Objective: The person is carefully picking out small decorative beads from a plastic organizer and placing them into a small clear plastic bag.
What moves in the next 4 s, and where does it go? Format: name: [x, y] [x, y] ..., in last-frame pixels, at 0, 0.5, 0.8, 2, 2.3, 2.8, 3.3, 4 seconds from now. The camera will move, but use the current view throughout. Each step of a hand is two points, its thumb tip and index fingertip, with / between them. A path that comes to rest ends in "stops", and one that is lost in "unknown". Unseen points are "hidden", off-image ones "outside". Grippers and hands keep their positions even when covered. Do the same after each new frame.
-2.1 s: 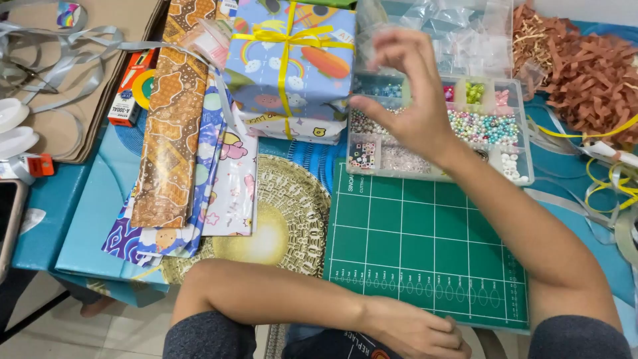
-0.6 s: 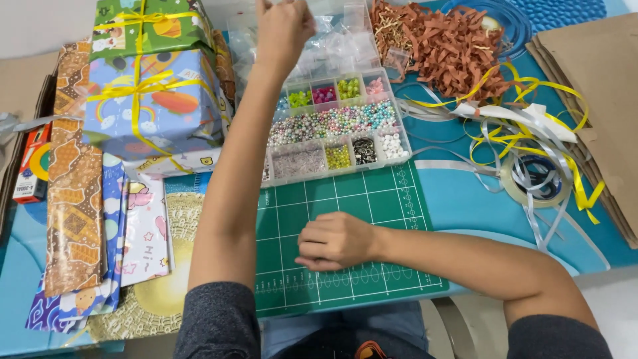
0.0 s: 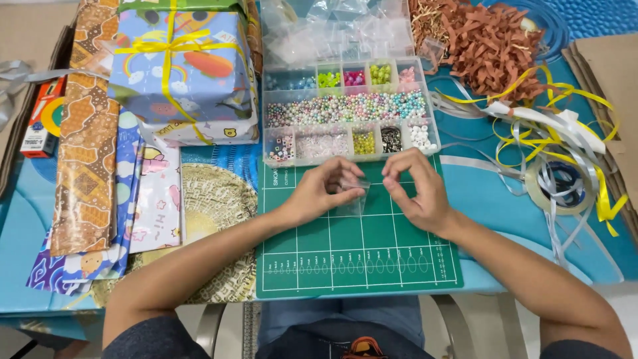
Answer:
small clear plastic bag: [350, 193] [348, 197] [348, 198] [349, 210] [348, 210] [351, 207] [352, 197] [351, 197]
left hand: [363, 194]/[363, 172] [359, 196]/[352, 159] [357, 197]/[353, 161] [356, 214]/[369, 199] [357, 212]/[370, 200] [356, 207]/[371, 198] [353, 188]/[377, 187] [351, 183]/[376, 185]
right hand: [387, 176]/[391, 181] [363, 189]/[364, 181] [363, 191]/[366, 186] [360, 211]/[361, 204] [361, 206]/[361, 205] [363, 204]/[362, 202] [414, 125]/[418, 120] [417, 159]/[415, 134]

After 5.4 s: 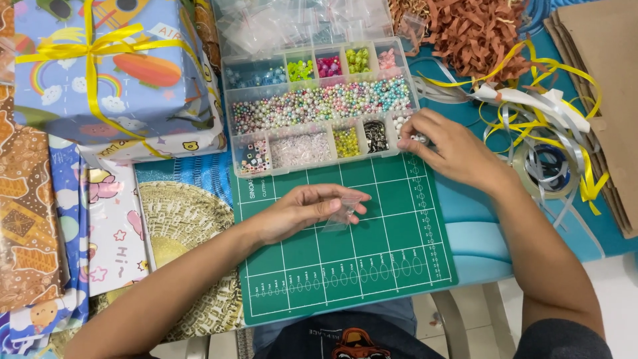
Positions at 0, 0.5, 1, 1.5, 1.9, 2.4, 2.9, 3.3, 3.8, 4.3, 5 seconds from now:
pinch of white beads: hidden hidden hidden hidden hidden [420, 138] [420, 140] [421, 138] [378, 175] [361, 190] [359, 192]
right hand: [399, 145]/[406, 142] [409, 139]/[411, 144] [421, 148]/[405, 144] [404, 138]/[418, 147] [406, 135]/[412, 144] [414, 146]/[403, 145] [423, 145]/[407, 142] [426, 145]/[411, 137] [372, 178]/[366, 172] [361, 191]/[355, 188] [360, 192]/[355, 185]

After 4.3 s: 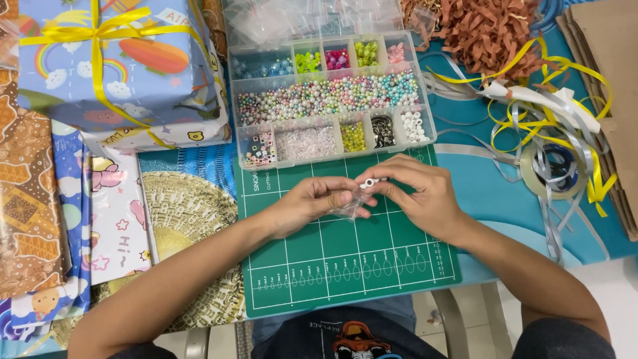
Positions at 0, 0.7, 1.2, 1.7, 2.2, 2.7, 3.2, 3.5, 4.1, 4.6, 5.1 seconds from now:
pinch of white beads: [369, 183] [367, 185] [369, 176] [351, 198] [351, 196] [353, 195] [349, 200] stops
single white bead: hidden hidden hidden [493, 195] [493, 195] hidden hidden hidden [503, 225] [374, 186] hidden
right hand: [369, 184]/[363, 181] [368, 186]/[363, 178] [367, 177]/[361, 168] [366, 175]/[357, 167] [370, 180]/[368, 171] [371, 180]/[360, 169] [385, 168]/[365, 157] [444, 126]/[431, 121] [501, 232]/[497, 232] [370, 182]/[365, 179] [442, 202]/[443, 208]

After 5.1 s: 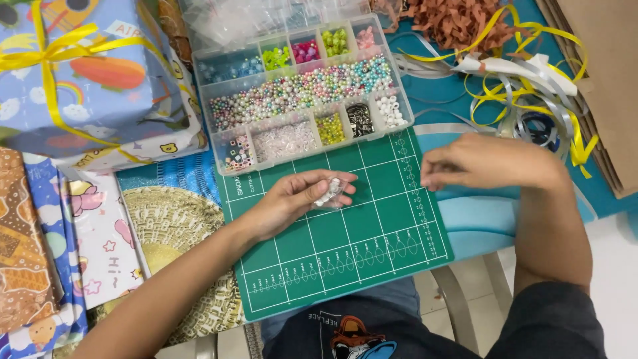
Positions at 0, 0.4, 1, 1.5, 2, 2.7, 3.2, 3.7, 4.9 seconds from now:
right hand: [426, 185]/[428, 191] [457, 207]/[447, 210] [387, 110]/[386, 107] [388, 112]/[380, 107] [386, 114]/[388, 119] [378, 128]/[384, 123] [388, 122]/[387, 126] [387, 122]/[389, 121] [400, 126]/[391, 117]

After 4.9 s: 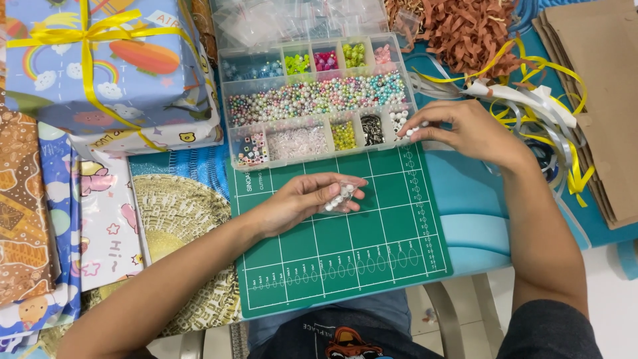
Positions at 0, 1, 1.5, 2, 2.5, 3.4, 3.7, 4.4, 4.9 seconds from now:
pinch of white beads: [412, 132] [415, 114] [381, 150] [352, 169] [354, 172] [348, 181] [346, 184] [348, 180] [347, 176]
right hand: [412, 138]/[404, 129] [409, 119]/[404, 110] [378, 155]/[372, 141] [347, 174]/[342, 160] [352, 175]/[343, 164] [349, 177]/[327, 171] [350, 178]/[327, 175] [367, 350]/[330, 337] [307, 302]/[302, 303]

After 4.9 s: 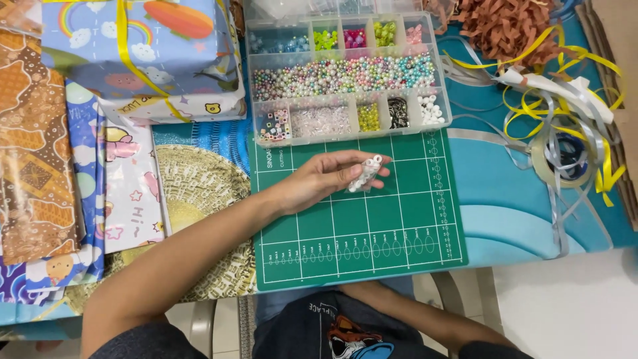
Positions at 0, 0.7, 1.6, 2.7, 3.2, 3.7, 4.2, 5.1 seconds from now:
small clear plastic bag: [365, 175] [363, 182] [354, 175] [370, 173] [371, 172] [410, 163] [420, 164] [413, 170]
left hand: [361, 168]/[385, 159] [362, 173]/[385, 165] [354, 161]/[373, 154] [376, 187]/[381, 172] [372, 182]/[377, 163] [362, 160]/[373, 147] [359, 164]/[369, 153] [357, 168]/[366, 164]
right hand: [315, 287]/[309, 288] [335, 306]/[331, 306] [362, 171]/[362, 162] [373, 169]/[376, 163] [375, 161]/[380, 161] [412, 156]/[420, 126] [427, 160]/[429, 141] [404, 3]/[396, 4]

